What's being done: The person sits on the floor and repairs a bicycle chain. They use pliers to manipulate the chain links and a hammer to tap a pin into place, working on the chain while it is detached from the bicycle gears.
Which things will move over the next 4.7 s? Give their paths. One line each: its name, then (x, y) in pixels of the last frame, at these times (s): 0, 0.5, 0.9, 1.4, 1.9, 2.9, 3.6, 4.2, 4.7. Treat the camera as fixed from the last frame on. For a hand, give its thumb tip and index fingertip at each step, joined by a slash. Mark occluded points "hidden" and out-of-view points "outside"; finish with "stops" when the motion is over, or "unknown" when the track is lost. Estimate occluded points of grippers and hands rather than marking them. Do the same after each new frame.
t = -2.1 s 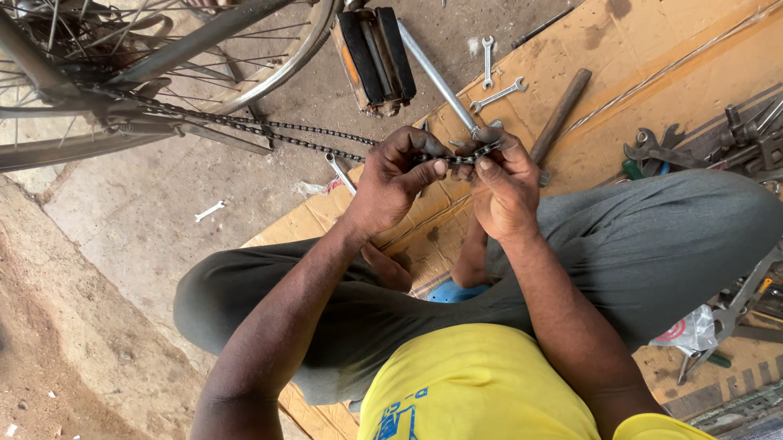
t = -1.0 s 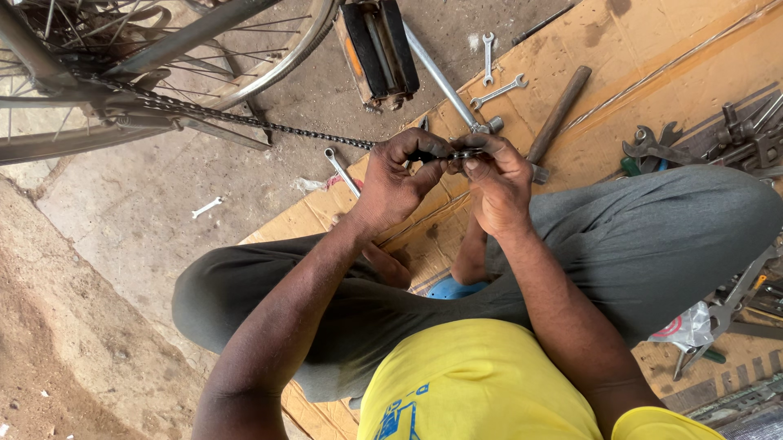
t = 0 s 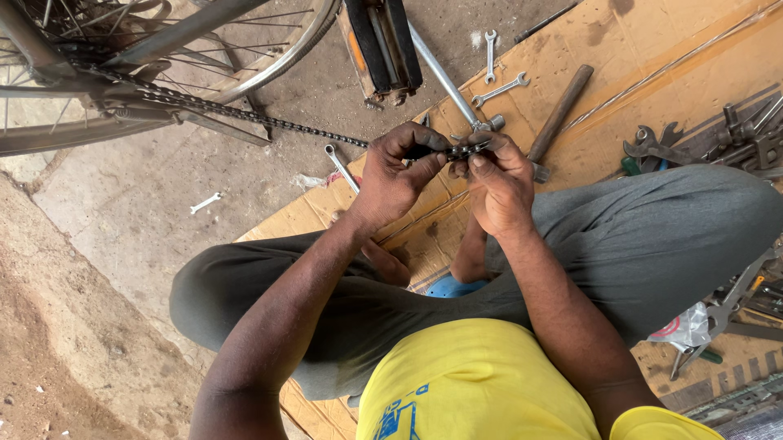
bicycle chain: (318, 132) (317, 136) (316, 130) (318, 126) (301, 140) (313, 134) (312, 134) (302, 139) (299, 143)
left hand: (443, 159)/(441, 152) (443, 160)/(440, 153) (443, 160)/(441, 151) (442, 166)/(441, 157) (456, 165)/(453, 156) (444, 170)/(444, 150) (445, 169)/(451, 151) (447, 164)/(454, 151) (462, 167)/(466, 146)
right hand: (477, 158)/(476, 140) (481, 157)/(478, 142) (487, 154)/(481, 137) (483, 164)/(480, 150) (478, 163)/(476, 144) (466, 184)/(473, 165) (461, 189)/(471, 167) (469, 180)/(472, 155) (458, 172)/(462, 169)

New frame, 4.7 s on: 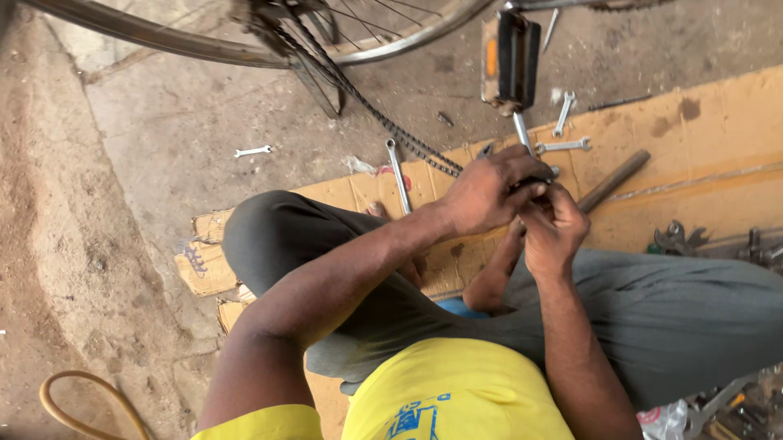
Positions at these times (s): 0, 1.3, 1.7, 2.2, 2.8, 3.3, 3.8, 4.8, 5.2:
bicycle chain: (391, 128) (401, 122) (397, 123) (437, 180) (376, 89) (421, 142) (444, 141) (413, 131) (362, 129)
left hand: (538, 191)/(548, 174) (502, 164)/(510, 152) (498, 164)/(510, 157) (451, 120)/(458, 101) (511, 200)/(510, 195) (546, 190)/(546, 195) (546, 155)/(549, 164) (492, 180)/(496, 183) (459, 189)/(462, 189)
right hand: (523, 198)/(528, 197) (540, 194)/(551, 173) (524, 199)/(542, 176) (479, 197)/(483, 180) (523, 194)/(523, 189) (558, 196)/(564, 187) (584, 113)/(602, 93) (768, 364)/(780, 366) (782, 367)/outside

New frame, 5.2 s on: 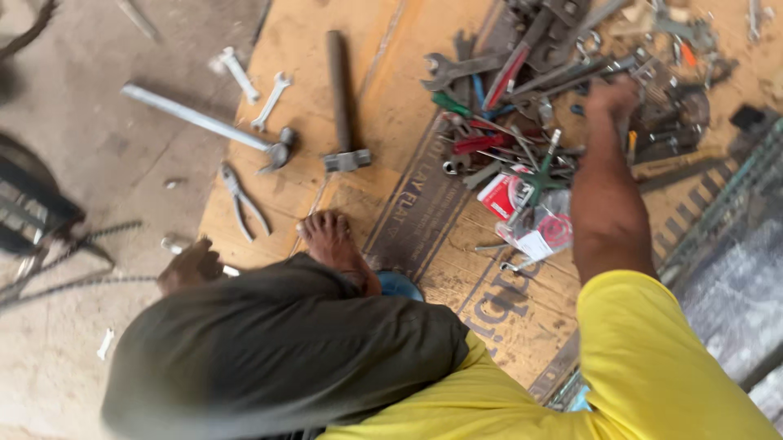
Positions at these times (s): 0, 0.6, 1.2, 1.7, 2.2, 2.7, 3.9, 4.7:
bicycle chain: (98, 280) (137, 254) (137, 267) (145, 267) (144, 269) (149, 271) (136, 259) (147, 265)
wooden-handled hammer: (341, 108) (341, 108) (341, 108) (348, 109) (386, 158) (199, 197) (271, 184) (252, 178)
small open-ended spanner: (240, 75) (240, 75) hidden hidden hidden hidden (243, 60) (178, 210)
left hand: (255, 210)/(258, 207) (203, 229)/(207, 224) (201, 219)/(190, 214) (205, 219)/(196, 216) (206, 213)/(197, 211) (205, 212)/(197, 211) (195, 210)/(181, 211) (210, 202)/(203, 200)
right hand: (609, 86)/(623, 83) (302, 169)/(306, 161) (210, 185)/(204, 180) (362, 135)/(339, 125) (394, 170)/(395, 157) (222, 205)/(208, 181) (284, 65)/(275, 54) (237, 186)/(225, 170)

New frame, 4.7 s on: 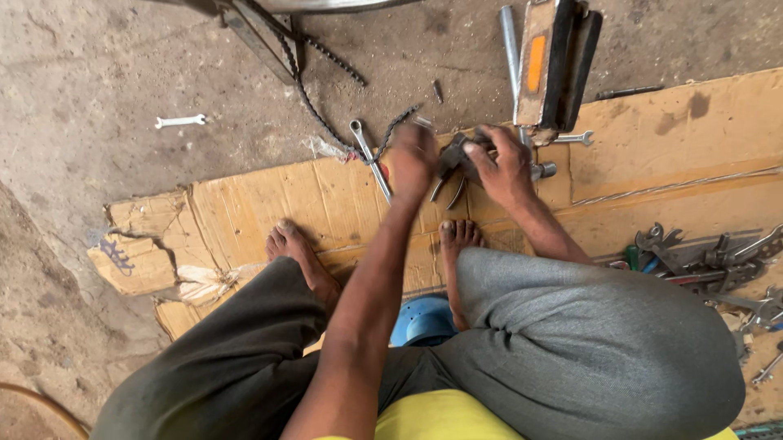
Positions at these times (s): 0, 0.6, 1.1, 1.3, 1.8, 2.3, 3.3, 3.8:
wooden-handled hammer: (480, 159) (477, 181) stops
small open-ended spanner: (422, 122) (389, 112) (396, 114) (393, 114) (392, 112) (394, 114) (396, 114) (401, 114)
left hand: (431, 136)/(428, 128) (397, 110)/(391, 116) (405, 114)/(399, 106) (402, 113)/(398, 111) (402, 112)/(399, 111) (403, 113)/(400, 111) (406, 113)/(402, 110) (410, 115)/(405, 111)
right hand: (467, 153)/(476, 134) (480, 199)/(488, 174) stops

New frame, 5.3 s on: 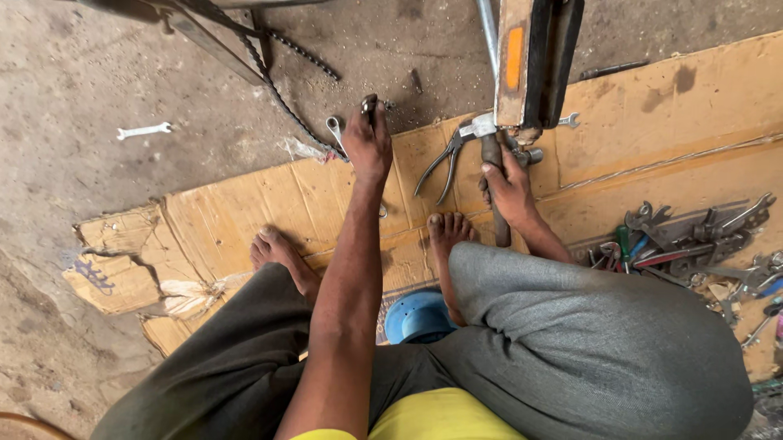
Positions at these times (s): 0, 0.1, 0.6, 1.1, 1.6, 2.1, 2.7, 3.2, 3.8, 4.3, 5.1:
bicycle chain: (284, 108) (285, 107) (286, 110) (285, 108) (286, 105) (284, 109) (274, 102) (284, 99) (278, 35) (294, 105) (217, 170)
wooden-handled hammer: (494, 169) (494, 168) (489, 165) (488, 162) (488, 161) (488, 161) (445, 132) (571, 80) stops
metal pliers: (445, 159) (445, 159) (445, 159) (445, 159) (445, 159) (445, 159) (445, 159) (445, 159) (498, 167) outside (424, 303)
small open-ended spanner: (369, 105) (370, 103) (373, 106) (375, 105) (376, 106) (384, 111) (383, 109) (449, 123) stops
left hand: (378, 104)/(375, 100) (380, 105)/(377, 103) (379, 105)/(377, 102) (382, 107)/(378, 104) (381, 106)/(378, 105) (386, 111)/(383, 107) (378, 117)/(379, 106) (404, 133)/(405, 114) (406, 103)/(398, 96) (378, 191)/(386, 168) (347, 245)/(356, 209)
right hand: (486, 165)/(488, 142) (487, 166)/(489, 145) (480, 163)/(486, 138) (478, 160)/(483, 141) (478, 159)/(485, 135) (475, 159)/(487, 132) (438, 159)/(446, 110) (466, 162)/(483, 136) (478, 156)/(463, 137) outside/(761, 127) (453, 292)/(413, 244)

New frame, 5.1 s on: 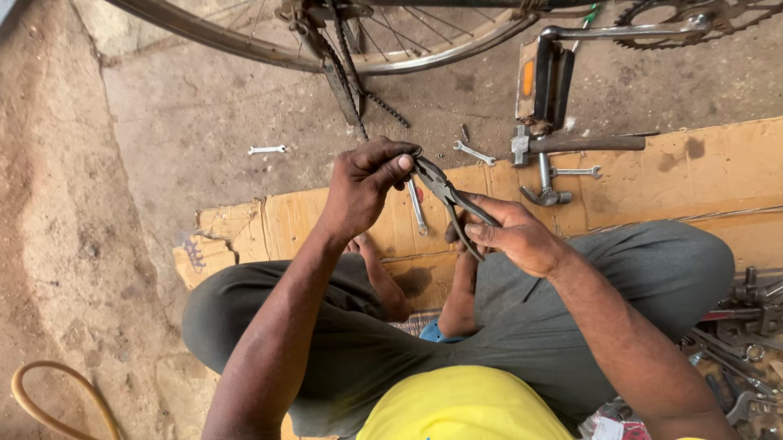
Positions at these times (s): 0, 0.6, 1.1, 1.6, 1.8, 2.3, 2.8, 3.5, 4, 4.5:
bicycle chain: (357, 112) (361, 112) (361, 117) (368, 127) (362, 126) (387, 124) (397, 113) (427, 157) (455, 153) (412, 114)
metal pliers: (449, 198) (440, 208) (456, 186) (459, 183) (456, 182) (491, 170) (457, 198) stops
left hand: (411, 160)/(419, 150) (408, 169)/(406, 167) (412, 172)/(413, 159) (439, 164)/(437, 160) (441, 164)/(437, 156) (439, 174)/(441, 167) (467, 144)/(466, 123) (406, 118)/(405, 113) (460, 126)/(462, 119) (485, 178)/(485, 169)
right hand: (471, 227)/(449, 206) (447, 242)/(445, 224) (458, 215)/(462, 182) (463, 212)/(474, 180) (459, 213)/(458, 203) (483, 190)/(485, 177) (472, 175)/(469, 167) (461, 174)/(463, 165) (485, 167)/(485, 158) (498, 184)/(501, 167)

